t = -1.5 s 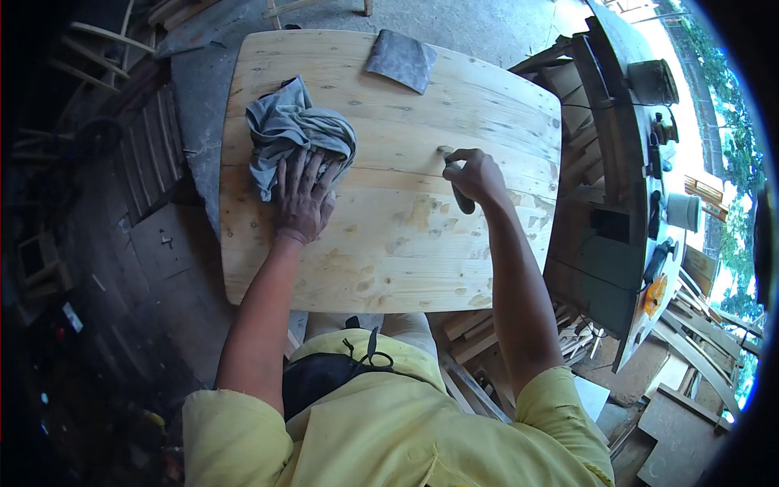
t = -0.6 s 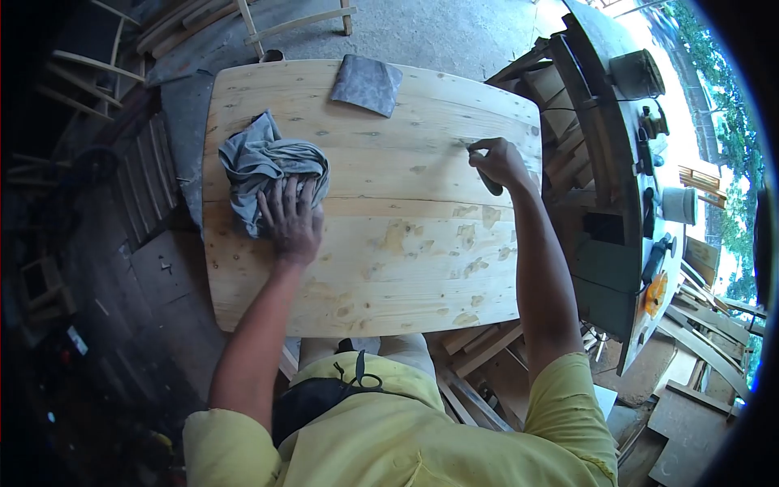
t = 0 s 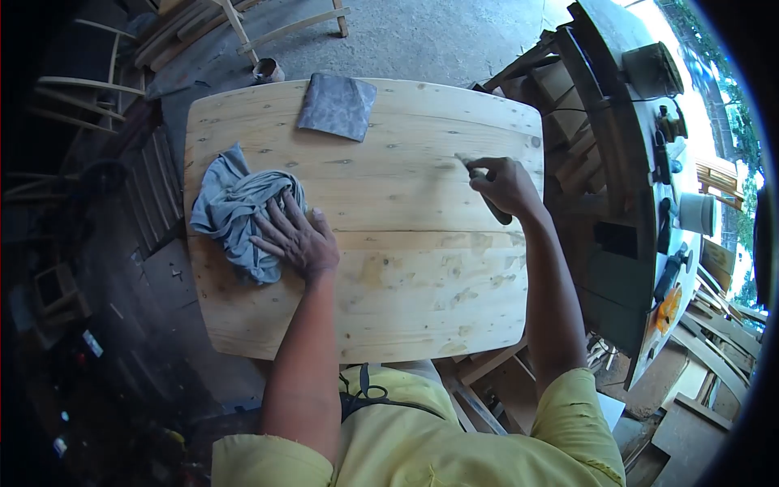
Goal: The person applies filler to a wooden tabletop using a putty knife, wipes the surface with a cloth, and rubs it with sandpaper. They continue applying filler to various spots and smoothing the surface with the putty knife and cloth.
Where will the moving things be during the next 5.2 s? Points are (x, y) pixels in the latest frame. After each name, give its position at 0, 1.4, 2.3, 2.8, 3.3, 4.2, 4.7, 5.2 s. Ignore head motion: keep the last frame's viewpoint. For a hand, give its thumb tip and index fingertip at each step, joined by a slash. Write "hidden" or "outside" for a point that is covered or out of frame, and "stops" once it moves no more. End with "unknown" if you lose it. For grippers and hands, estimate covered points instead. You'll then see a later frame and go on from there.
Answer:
putty knife: (482, 186) (487, 153) (543, 140) (535, 139) (528, 128) (530, 158) (546, 147) (540, 158)
right hand: (472, 187)/(470, 173) (479, 147)/(481, 135) (547, 146)/(536, 137) (529, 138)/(531, 127) (524, 127)/(522, 119) (527, 152)/(524, 143) (540, 148)/(537, 137) (537, 155)/(535, 144)

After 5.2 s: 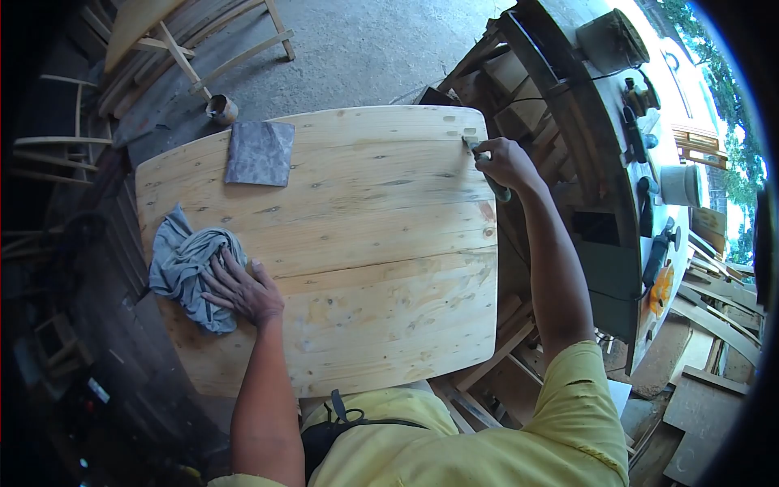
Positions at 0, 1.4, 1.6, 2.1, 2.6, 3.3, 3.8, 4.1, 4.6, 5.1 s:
putty knife: (484, 166) (495, 167) (499, 187) (502, 161) (506, 166) (510, 214) (502, 219) (503, 222) (495, 210) (481, 190)
right hand: (480, 164)/(478, 150) (494, 178)/(488, 161) (495, 190)/(491, 173) (496, 171)/(490, 157) (502, 169)/(496, 160) (507, 213)/(500, 199) (493, 223)/(489, 210) (494, 229)/(487, 214) (486, 214)/(483, 200) (472, 194)/(472, 181)

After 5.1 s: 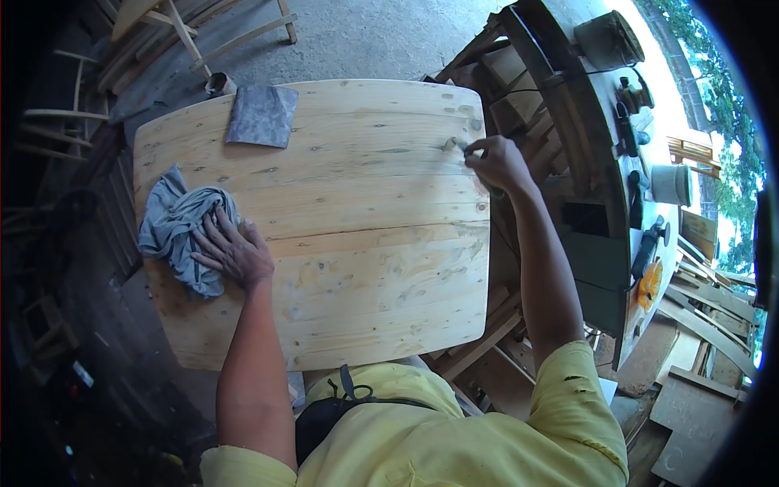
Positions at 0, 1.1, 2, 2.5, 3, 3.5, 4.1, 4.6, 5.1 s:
putty knife: (476, 162) (468, 171) (426, 206) (494, 291) (545, 297) (530, 283) (511, 157) (495, 125) (502, 183)
right hand: (467, 164)/(468, 154) (455, 167)/(457, 160) (412, 204)/(412, 190) (487, 299)/(484, 296) (533, 305)/(538, 307) (528, 285)/(527, 285) (515, 160)/(506, 151) (499, 127)/(489, 122) (506, 185)/(497, 178)

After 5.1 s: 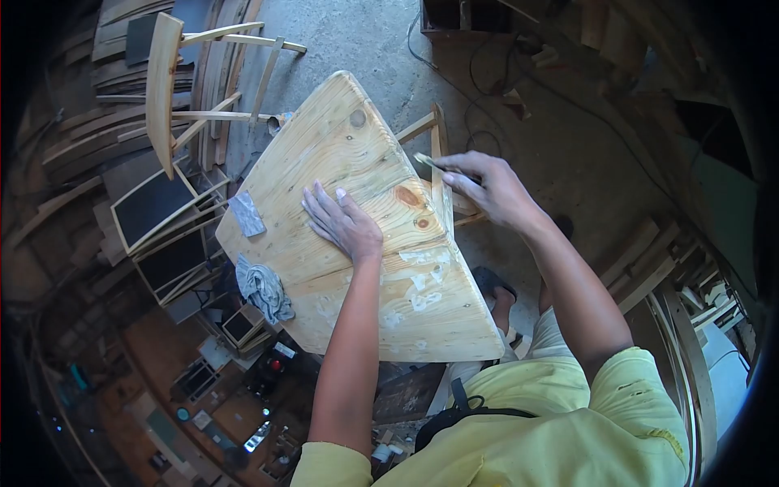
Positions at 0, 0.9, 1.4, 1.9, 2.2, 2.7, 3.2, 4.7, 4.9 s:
putty knife: (444, 170) (442, 200) (449, 192) (469, 228) (463, 228) (454, 227) (453, 219) (511, 341) (500, 366)
right hand: (444, 178)/(439, 163) (444, 214)/(439, 191) (455, 204)/(445, 188) (472, 236)/(463, 218) (467, 240)/(457, 221) (463, 247)/(454, 227) (461, 230)/(454, 210) (515, 351)/(510, 334) (497, 376)/(496, 358)

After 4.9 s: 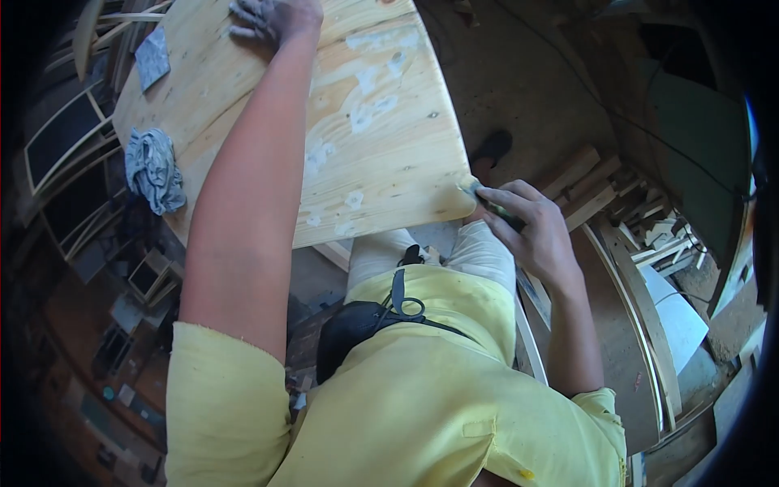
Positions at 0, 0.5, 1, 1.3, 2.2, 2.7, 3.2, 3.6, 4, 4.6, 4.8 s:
grey-blue cloth: (153, 170) (153, 170) (151, 166) (150, 165) (150, 166) (151, 168) (151, 168) (150, 168) (152, 171) (151, 172) (135, 208)
putty knife: (489, 203) (378, 272) (433, 255) (424, 245) (438, 209) (383, 215) (326, 185) (318, 193) (299, 221) (231, 283) (210, 283)
left hand: outside (171, 158)/(145, 147) (188, 167)/(163, 159) (187, 167)/(162, 159) (186, 166)/(162, 158) (183, 167)/(160, 159) (184, 169)/(160, 158) (183, 169)/(160, 158) (183, 171)/(165, 157) (153, 179)/(131, 167) (126, 208)/(114, 200)
right hand: (487, 219)/(482, 192) (377, 283)/(379, 265) (424, 261)/(431, 244) (422, 251)/(428, 234) (432, 219)/(442, 200) (375, 227)/(384, 204) (324, 199)/(325, 175) (309, 197)/(320, 177) (289, 226)/(303, 208) (231, 293)/(232, 278) (211, 290)/(208, 275)

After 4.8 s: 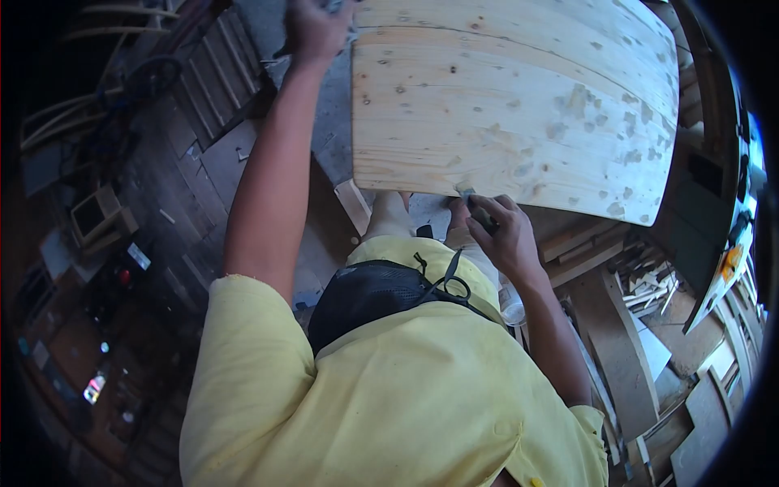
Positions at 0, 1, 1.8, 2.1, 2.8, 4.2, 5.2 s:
grey-blue cloth: (304, 24) (321, 240) (319, 237) (319, 233) (313, 230) (317, 228) (323, 231)
putty knife: (477, 209) (377, 199) (375, 194) (382, 158) (389, 136) (375, 81) (369, 77)
left hand: (354, 1)/outside (324, 244)/(310, 235) (322, 241)/(309, 232) (322, 239)/(306, 230) (318, 237)/(302, 229) (321, 234)/(303, 228) (324, 235)/(307, 228)
right hand: (474, 221)/(474, 197) (384, 210)/(379, 199) (373, 197)/(376, 188) (371, 157)/(379, 155) (373, 132)/(380, 114) (365, 81)/(364, 66) (362, 83)/(361, 71)

